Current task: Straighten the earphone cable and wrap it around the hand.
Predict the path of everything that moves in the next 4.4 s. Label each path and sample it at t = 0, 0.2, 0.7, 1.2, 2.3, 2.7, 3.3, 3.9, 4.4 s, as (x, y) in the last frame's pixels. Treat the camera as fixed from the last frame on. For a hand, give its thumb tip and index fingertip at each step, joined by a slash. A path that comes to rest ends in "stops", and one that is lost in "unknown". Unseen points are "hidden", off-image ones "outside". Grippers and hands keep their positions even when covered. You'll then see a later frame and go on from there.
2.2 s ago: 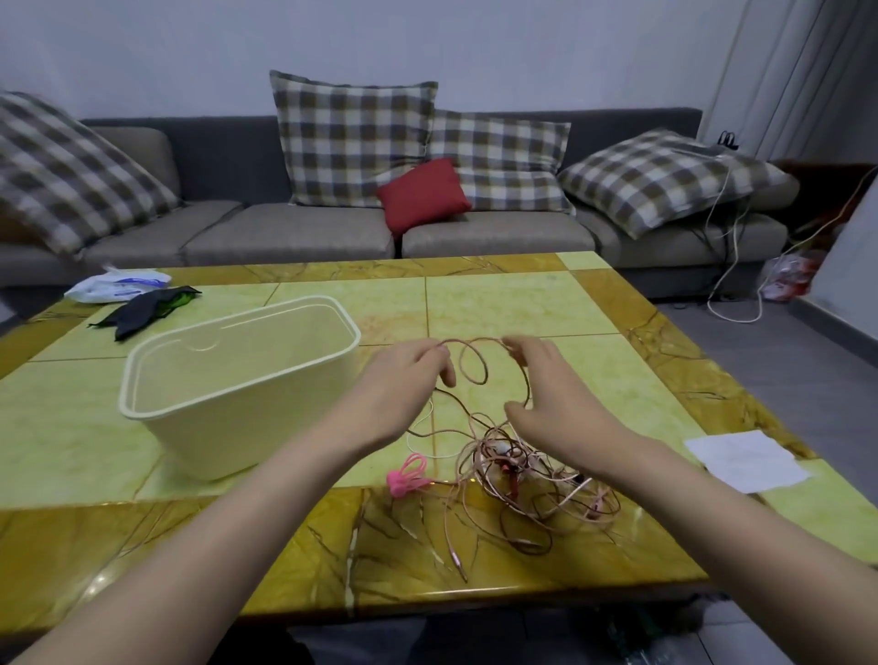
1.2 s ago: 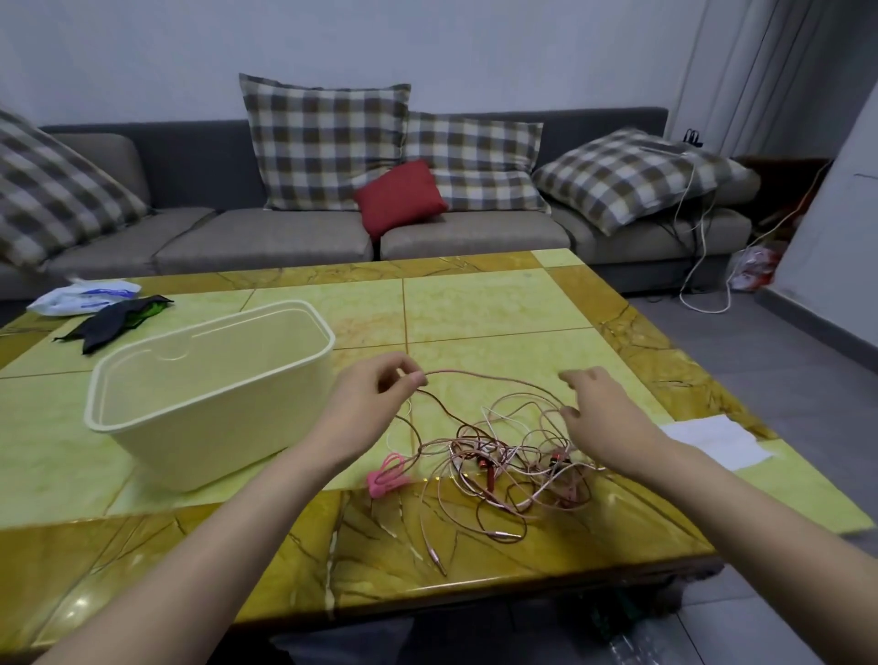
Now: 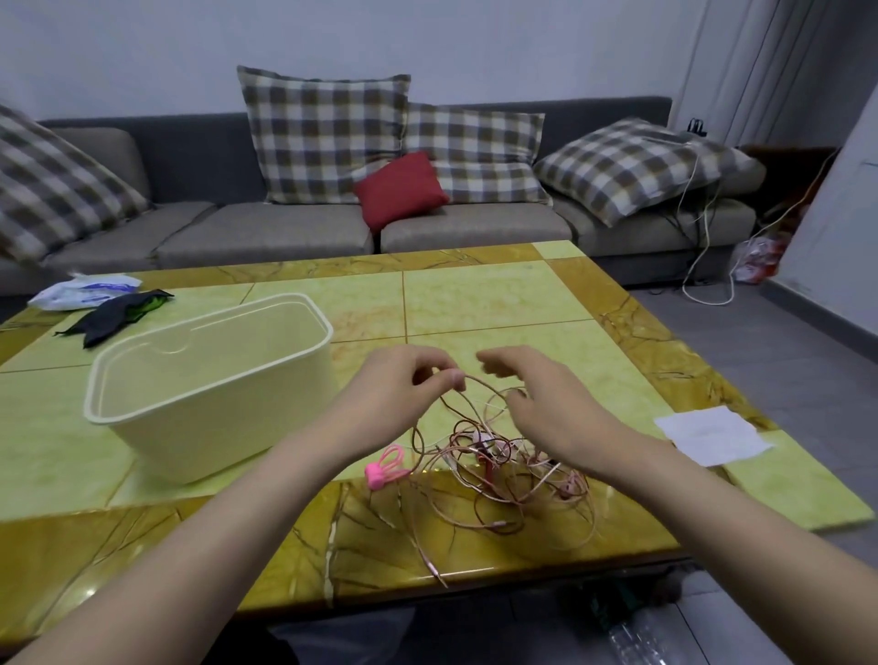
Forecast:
tangled earphone cables: (488, 461) (482, 463) (490, 458) (483, 469) (482, 466) (486, 458) (468, 451) (475, 452) (461, 450)
left hand: (465, 366)/(467, 386) (466, 363)/(463, 388) (396, 436)/(407, 460) (467, 378)/(470, 399) (483, 366)/(489, 386) (425, 410)/(427, 435) (488, 316)/(501, 332) (479, 376)/(484, 396) (443, 382)/(456, 399)
right hand: (510, 381)/(475, 342) (458, 367)/(446, 381) (581, 372)/(563, 395) (457, 397)/(452, 404) (485, 372)/(476, 367) (585, 346)/(566, 371) (528, 350)/(547, 264) (530, 370)/(513, 384) (610, 380)/(583, 385)

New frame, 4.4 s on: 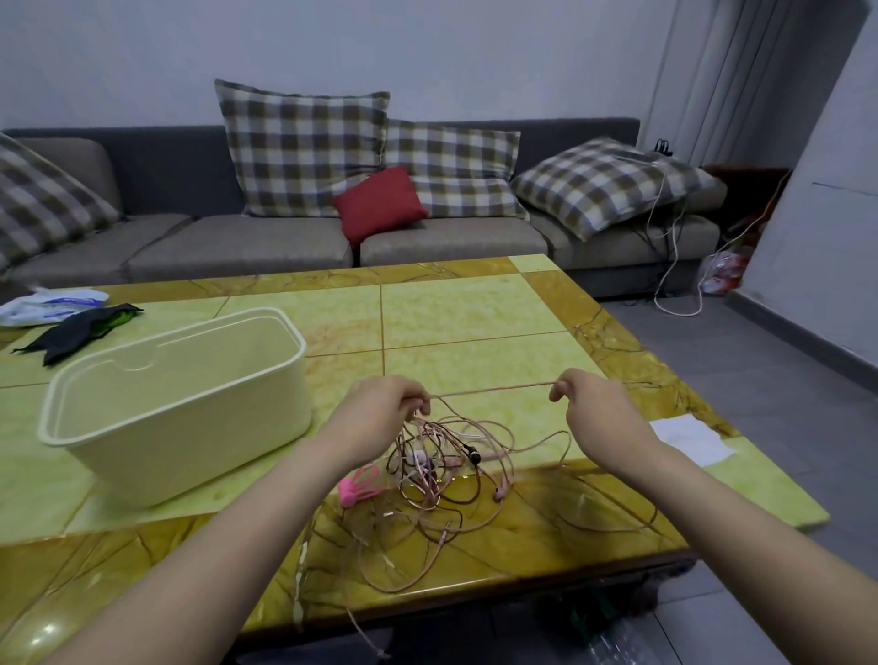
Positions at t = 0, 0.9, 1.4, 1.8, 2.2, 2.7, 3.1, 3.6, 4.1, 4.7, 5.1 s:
tangled earphone cables: (434, 463) (423, 466) (444, 476) (437, 484) (427, 487) (455, 503) (453, 495) (431, 485) (430, 485) (431, 492) (420, 490)
left hand: (415, 395)/(429, 412) (426, 427)/(429, 435) (457, 413)/(470, 419) (447, 443)/(450, 446) (426, 450)/(432, 453) (464, 453)/(471, 458) (467, 452)/(467, 438) (426, 439)/(442, 434) (422, 442)/(435, 434) (497, 410)/(506, 381) (459, 390)/(467, 428)
right hand: (578, 391)/(553, 396) (536, 395)/(520, 408) (494, 433)/(483, 387) (524, 416)/(497, 417) (588, 386)/(568, 391) (461, 460)/(457, 459) (506, 421)/(480, 421) (532, 445)/(513, 413) (499, 394)/(486, 411) (482, 391)/(474, 409) (516, 398)/(514, 426)

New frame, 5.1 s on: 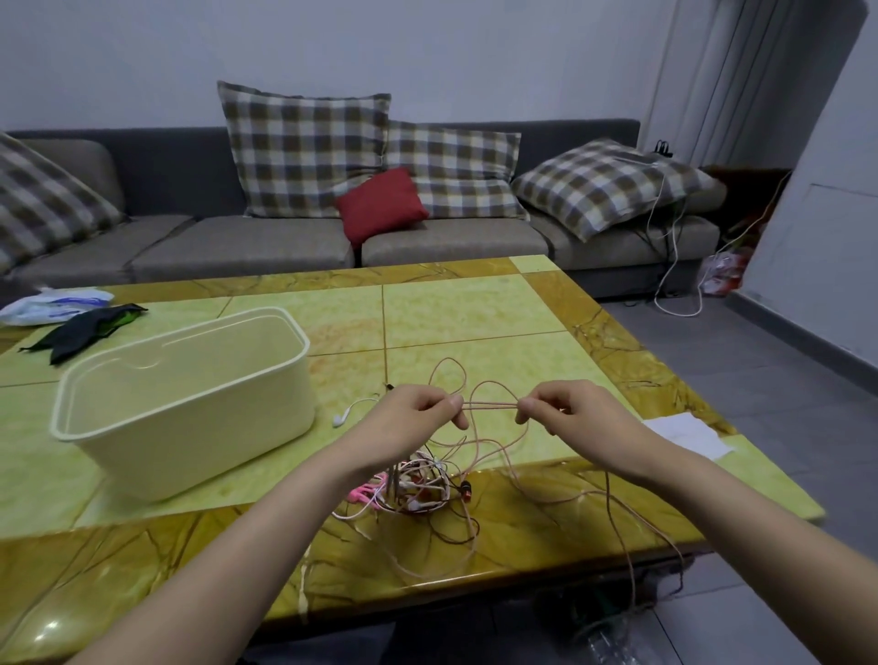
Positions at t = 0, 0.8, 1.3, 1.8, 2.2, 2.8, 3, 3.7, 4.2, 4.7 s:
tangled earphone cables: (423, 485) (410, 476) (418, 458) (425, 470) (431, 501) (426, 492) (438, 495) (422, 491) (429, 491) (429, 488)
left hand: (461, 388)/(469, 425) (368, 397)/(366, 407) (435, 480)/(444, 460) (458, 535)/(457, 513) (512, 398)/(517, 370) (487, 371)/(489, 383) (534, 364)/(533, 366) (487, 354)/(492, 376) (518, 356)/(522, 378) (531, 349)/(531, 366)
right hand: (516, 395)/(515, 423) (489, 438)/(487, 459) (433, 496)/(432, 515) (512, 481)/(521, 478) (513, 390)/(509, 407) (629, 396)/(619, 390) (547, 375)/(538, 358) (638, 396)/(623, 391) (588, 354)/(573, 378) (578, 405)/(586, 351)

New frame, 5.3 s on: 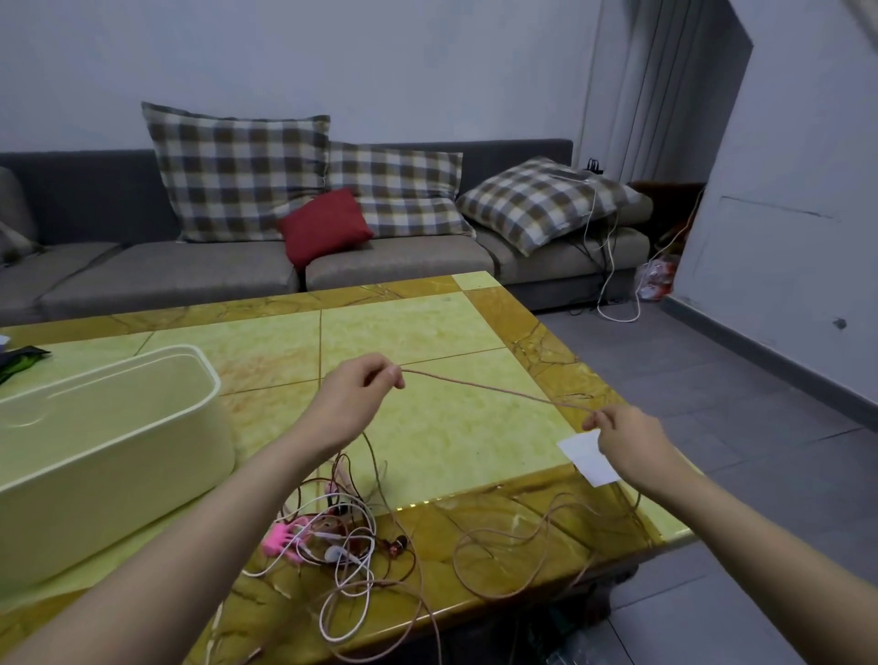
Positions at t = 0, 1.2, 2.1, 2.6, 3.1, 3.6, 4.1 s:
tangled earphone cables: (343, 529) (360, 527) (370, 528) (341, 530) (356, 532) (350, 543) (352, 543)
left hand: (399, 362)/(407, 386) (489, 381)/(489, 400) (472, 404)/(476, 431) (379, 423)/(376, 449) (444, 408)/(445, 424) (415, 445)/(420, 470) (412, 460)/(420, 458)
right hand: (607, 416)/(587, 427) (496, 408)/(492, 356) (460, 426)/(458, 394) (601, 409)/(584, 427) (440, 410)/(433, 412) (518, 418)/(500, 412) (453, 423)/(436, 433)

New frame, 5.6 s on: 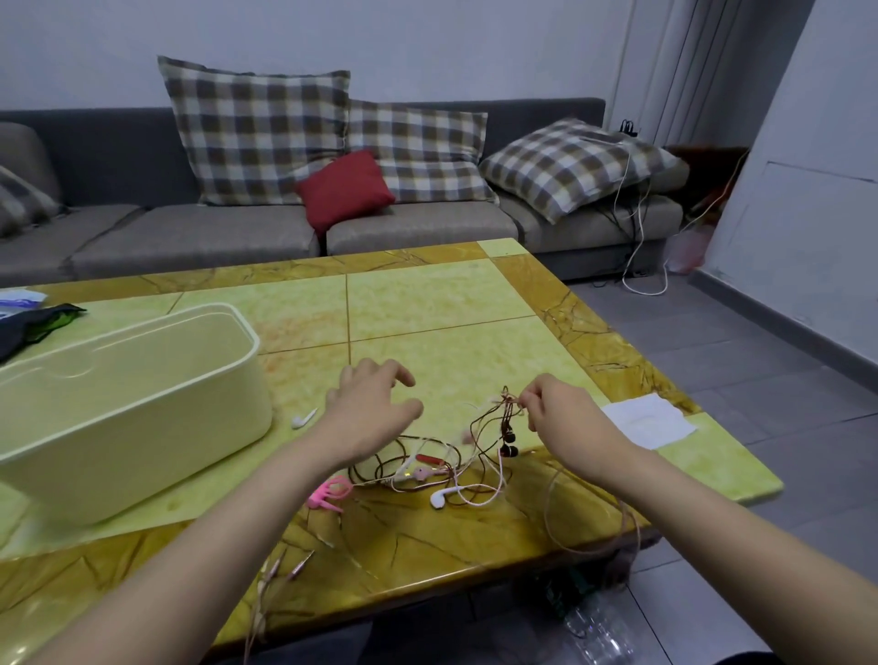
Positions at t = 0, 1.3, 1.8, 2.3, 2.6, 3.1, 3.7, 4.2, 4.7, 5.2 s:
tangled earphone cables: (447, 463) (446, 482) (430, 482) (420, 484) (414, 473) (427, 470) (417, 472) (403, 453) (386, 450) (388, 446)
left hand: (413, 400)/(412, 380) (466, 396)/(468, 399) (452, 379)/(463, 379) (442, 373)/(441, 400) (426, 358)/(431, 377) (439, 377)/(439, 399) (421, 372)/(424, 387) (371, 343)/(387, 357) (390, 349)/(400, 374) (361, 346)/(370, 364)
right hand: (528, 392)/(523, 404) (470, 396)/(468, 415) (468, 384)/(467, 408) (449, 376)/(455, 396) (446, 385)/(450, 402) (451, 382)/(452, 404) (424, 384)/(429, 397) (446, 386)/(452, 402) (424, 368)/(420, 377) (432, 362)/(421, 379)

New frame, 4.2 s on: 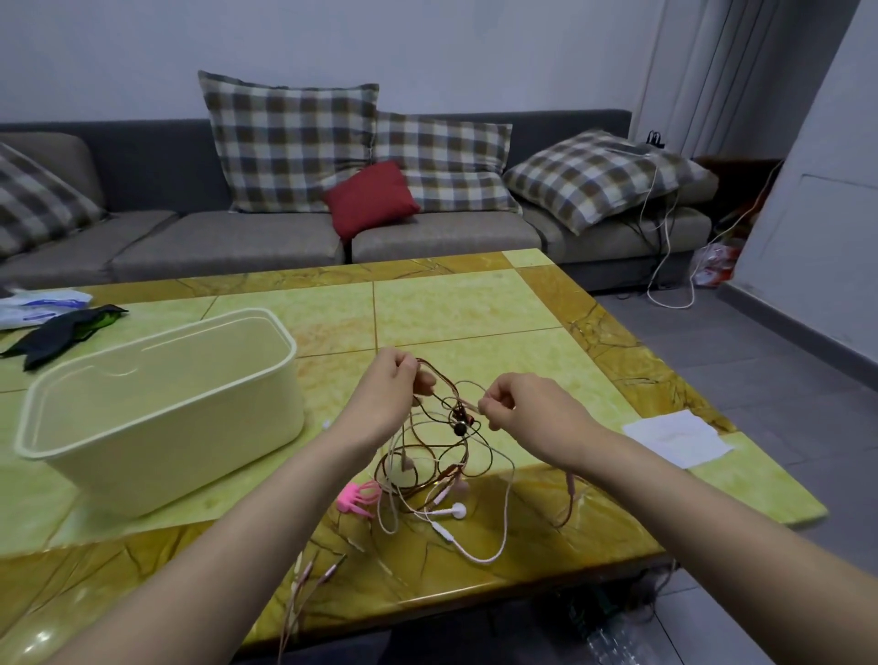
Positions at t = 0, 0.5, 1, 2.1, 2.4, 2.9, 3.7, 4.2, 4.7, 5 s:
tangled earphone cables: (436, 461) (421, 457) (421, 453) (419, 438) (421, 439) (425, 441) (423, 441) (414, 434) (416, 452) (411, 448)
left hand: (407, 351)/(423, 365) (426, 358)/(435, 382) (396, 354)/(405, 372) (407, 347)/(422, 357) (421, 355)/(424, 356) (419, 361)/(425, 356) (416, 369)/(429, 370) (384, 334)/(405, 343) (433, 378)/(443, 359) (428, 362)/(417, 380)
right hand: (480, 395)/(485, 412) (459, 377)/(454, 386) (467, 371)/(454, 388) (416, 353)/(432, 366) (421, 349)/(425, 363) (432, 358)/(425, 374) (424, 364)/(427, 373) (452, 356)/(444, 373) (443, 363)/(434, 379) (431, 360)/(428, 377)

